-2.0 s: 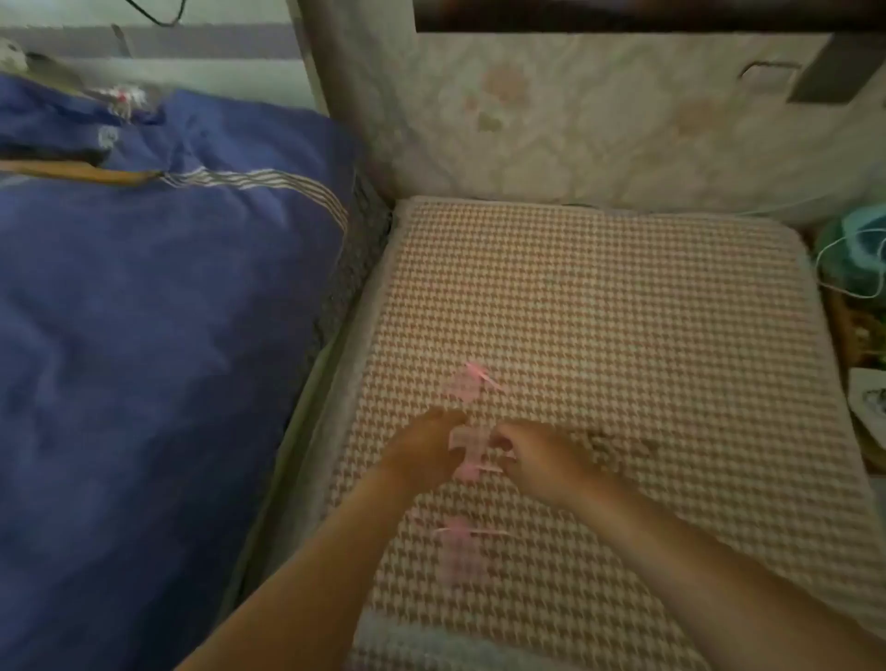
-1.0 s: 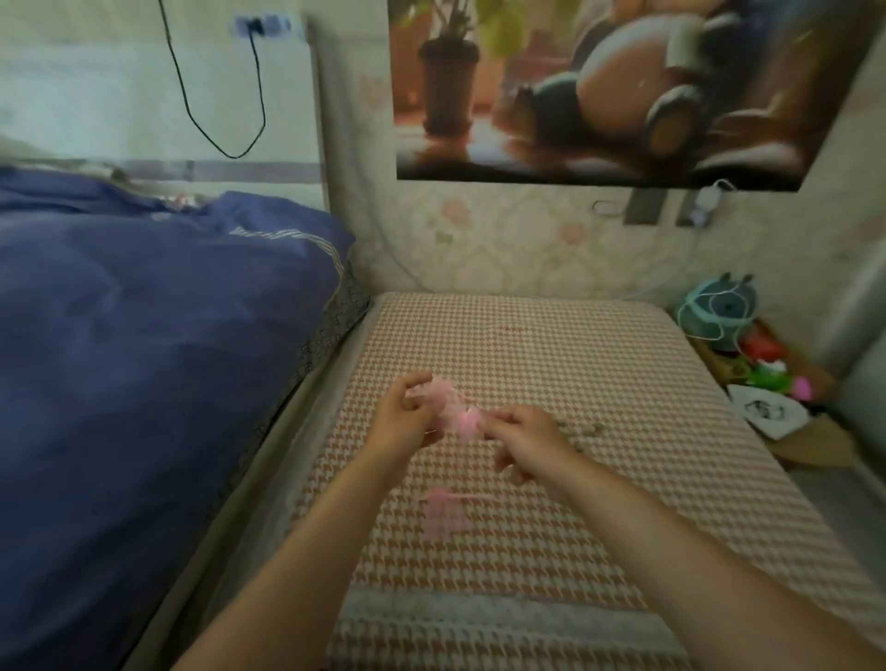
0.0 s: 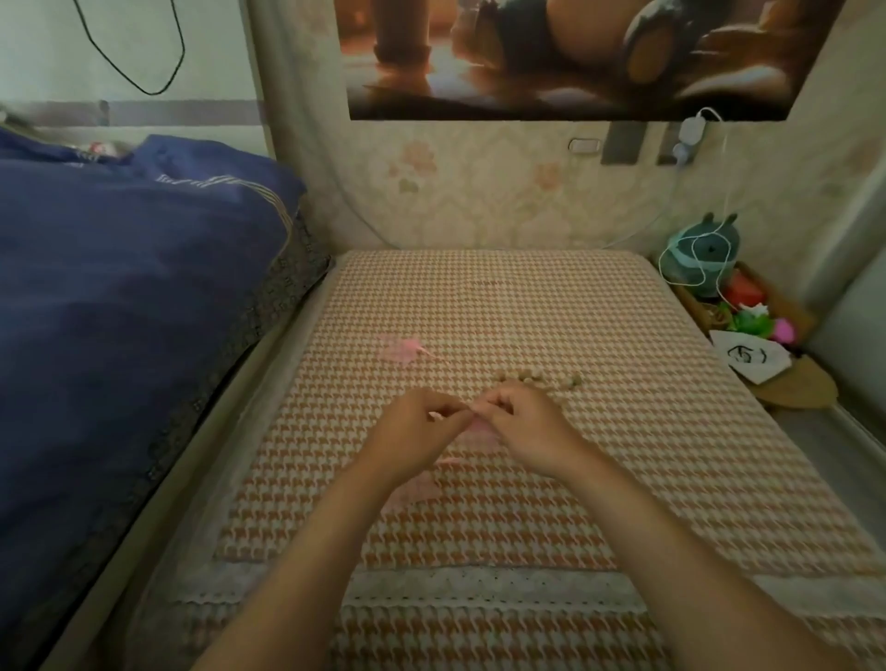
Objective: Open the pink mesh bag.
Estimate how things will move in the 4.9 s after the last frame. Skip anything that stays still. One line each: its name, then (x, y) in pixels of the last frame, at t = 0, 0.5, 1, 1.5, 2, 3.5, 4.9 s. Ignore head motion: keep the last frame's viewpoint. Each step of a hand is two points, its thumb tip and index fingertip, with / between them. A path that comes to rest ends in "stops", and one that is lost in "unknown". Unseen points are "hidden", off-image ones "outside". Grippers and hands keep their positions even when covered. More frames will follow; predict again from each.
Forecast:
pink mesh drawstring bag: (476, 430) (453, 462) (449, 478) (463, 473) (465, 484) (374, 425) (372, 409)
pink mesh drawstring bag: (417, 488) (417, 488) (417, 488) (417, 488) (417, 488) (417, 488) (435, 433)
left hand: (473, 408)/(477, 417) (455, 429)/(462, 429) (460, 425)/(463, 423) (464, 427)/(466, 434) (472, 432)/(481, 442) (393, 397)/(379, 379) (428, 436)/(430, 429)
right hand: (474, 398)/(483, 427) (462, 427)/(460, 414) (469, 443)/(471, 445) (494, 438)/(499, 446) (483, 469)/(483, 463) (418, 401)/(419, 387) (447, 417)/(439, 433)

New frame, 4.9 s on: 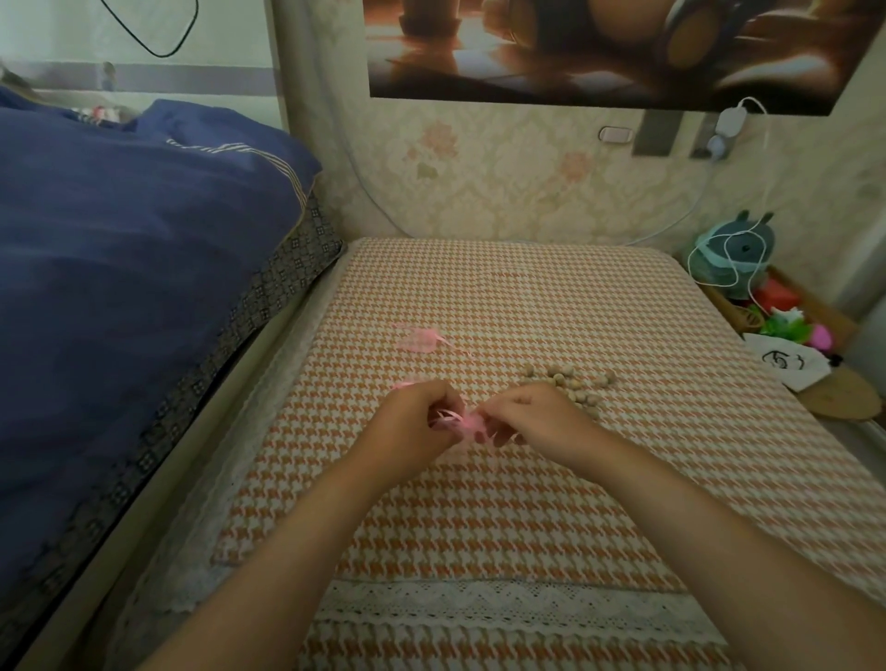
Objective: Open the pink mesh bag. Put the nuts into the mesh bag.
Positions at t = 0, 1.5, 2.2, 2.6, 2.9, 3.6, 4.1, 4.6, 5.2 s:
pink mesh drawstring bag: (403, 386) (403, 386) (403, 386) (403, 386) (403, 386) (403, 386) (416, 391) (423, 393) (375, 402)
pink mesh drawstring bag: (468, 426) (480, 441) (481, 446) (477, 448) (469, 452) (458, 479) (464, 433) (459, 416) (443, 431)
left hand: (459, 429)/(464, 421) (467, 408)/(459, 429) (467, 412)/(462, 420) (460, 420)/(459, 418) (446, 419)/(472, 434) (468, 435)/(451, 447) (441, 392)/(448, 370) (394, 406)/(415, 402) (429, 434)/(442, 428)
right hand: (483, 408)/(473, 426) (469, 412)/(467, 413) (490, 433)/(485, 415) (496, 426)/(480, 433) (489, 445)/(477, 449) (479, 450)/(480, 454) (487, 427)/(482, 428) (484, 398)/(471, 381) (455, 426)/(443, 424)

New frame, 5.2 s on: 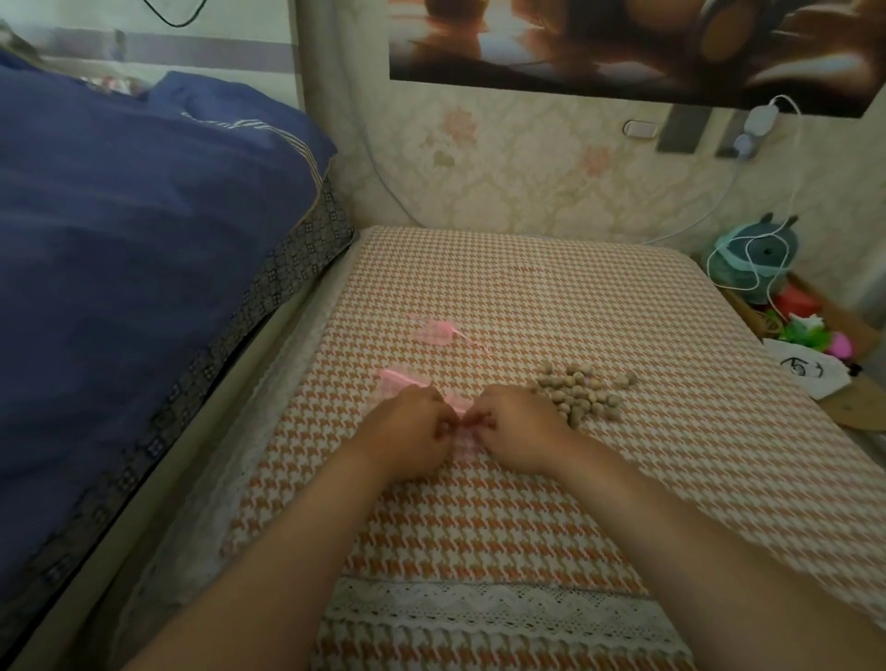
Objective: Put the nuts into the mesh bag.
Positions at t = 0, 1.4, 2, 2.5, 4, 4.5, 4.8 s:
pink mesh drawstring bag: (436, 332) (477, 331) (529, 421) (532, 421) (540, 414) (538, 421) (533, 426)
left hand: (448, 429)/(460, 423) (475, 342)/(465, 300) (489, 394)/(507, 360) (533, 378)/(531, 407) (517, 400)/(531, 416) (525, 402)/(525, 414) (515, 393)/(527, 388)
right hand: (475, 421)/(461, 419) (490, 344)/(498, 313) (534, 410)/(528, 399) (550, 407)/(533, 392) (543, 394)/(544, 404) (553, 405)/(557, 395) (549, 396)/(528, 409)

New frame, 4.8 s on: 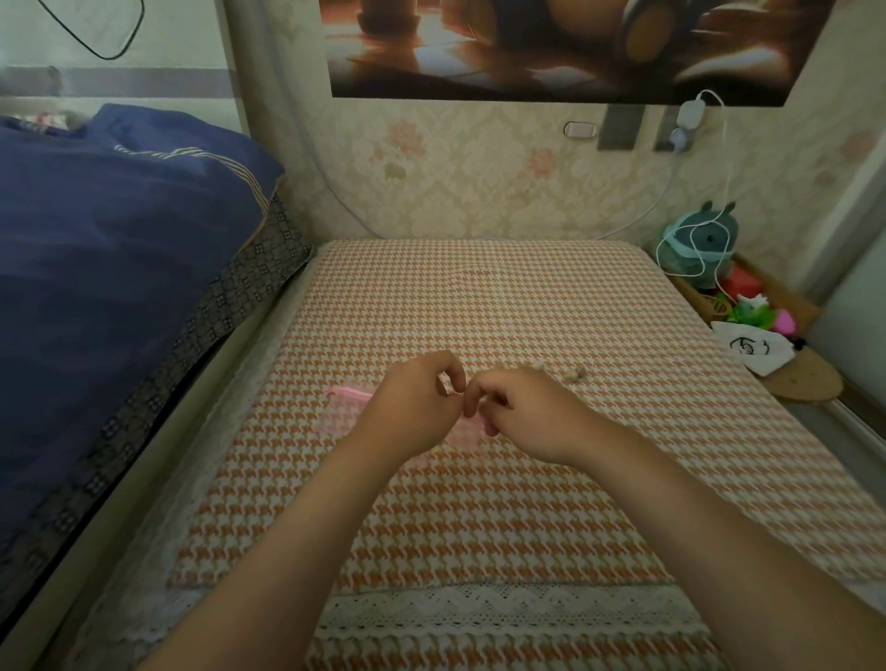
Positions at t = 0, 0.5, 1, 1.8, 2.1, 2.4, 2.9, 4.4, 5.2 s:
pink mesh drawstring bag: (469, 429) (486, 449) (458, 474) (457, 468) (467, 466) (473, 453) (466, 449) (457, 451) (475, 440)
left hand: (452, 398)/(463, 392) (445, 409)/(474, 428) (469, 431)/(466, 442) (486, 417)/(451, 429) (474, 450)/(471, 428) (501, 460)/(469, 394) (480, 484)/(476, 393) (477, 464)/(476, 429) (491, 429)/(487, 396)
right hand: (486, 398)/(466, 412) (483, 432)/(491, 425) (472, 454)/(474, 450) (487, 430)/(479, 425) (517, 407)/(500, 406) (507, 419)/(507, 417) (501, 417)/(499, 417) (490, 413)/(489, 413) (468, 404)/(466, 399)

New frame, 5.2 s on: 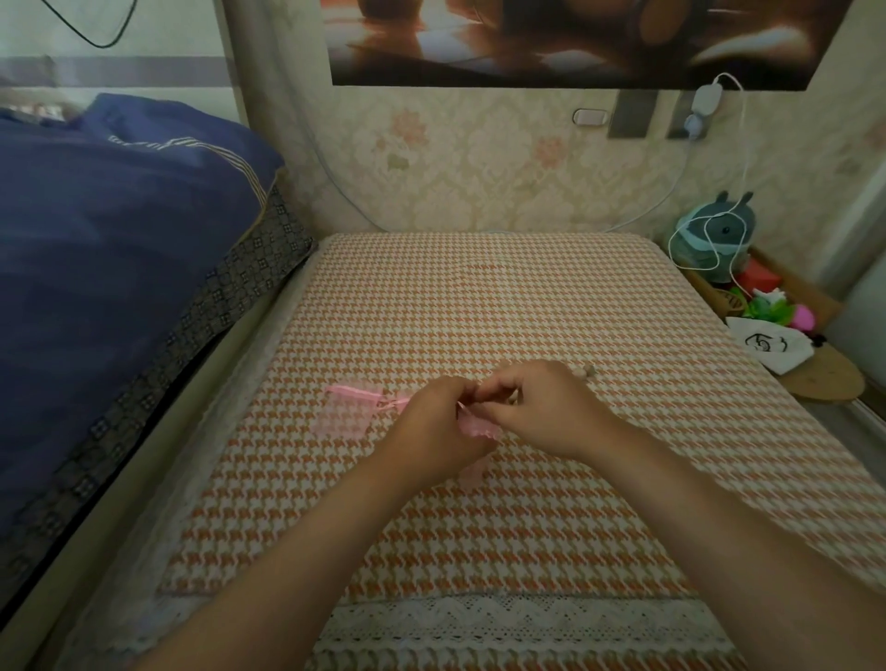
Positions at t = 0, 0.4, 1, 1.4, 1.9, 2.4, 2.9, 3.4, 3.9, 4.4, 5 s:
pink mesh drawstring bag: (478, 443) (476, 442) (448, 423) (439, 417) (459, 419) (453, 416) (460, 416) (478, 421) stops
small round tan nut: hidden hidden (445, 445) (434, 429) (463, 430) (458, 426) hidden hidden hidden hidden hidden
left hand: (495, 432)/(491, 396) (489, 439)/(473, 371) (445, 365)/(430, 404) (428, 389)/(436, 383) (441, 395)/(448, 389) (438, 383)/(449, 389) (451, 379)/(454, 394) (469, 388)/(472, 401) (461, 391)/(466, 405) (464, 391)/(477, 394) (468, 391)/(480, 393)
right hand: (470, 406)/(468, 400) (485, 421)/(481, 423) (497, 382)/(485, 379) (479, 402)/(474, 402) (453, 376)/(447, 367) (468, 379)/(454, 377) (499, 404)/(501, 405) (489, 366)/(487, 355) (518, 368)/(507, 365) (514, 400)/(510, 402) (489, 388)/(474, 388)

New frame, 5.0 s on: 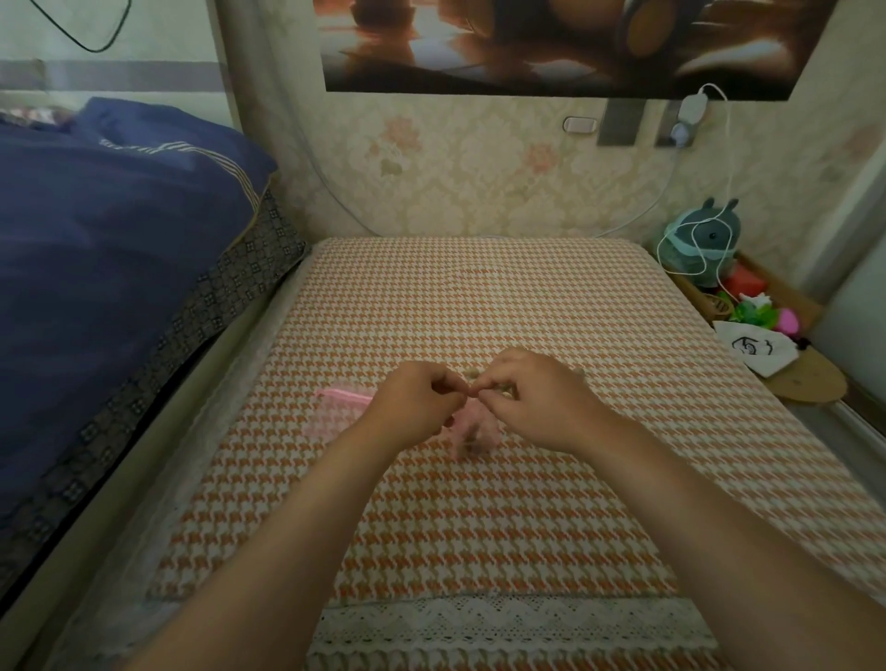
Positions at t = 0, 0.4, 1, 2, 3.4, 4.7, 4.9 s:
pink mesh drawstring bag: (472, 427) (483, 419) (494, 462) (493, 463) (476, 470) (477, 459) (479, 457)
left hand: (459, 393)/(471, 395) (498, 424)/(489, 397) (508, 414)/(510, 418) (499, 388)/(500, 404) (486, 395)/(490, 384) (474, 415)/(474, 417) (472, 418)/(475, 420)
right hand: (479, 390)/(465, 391) (488, 401)/(484, 403) (533, 401)/(518, 401) (501, 400)/(497, 392) (507, 394)/(499, 392) (489, 401)/(491, 416) (487, 398)/(496, 429)

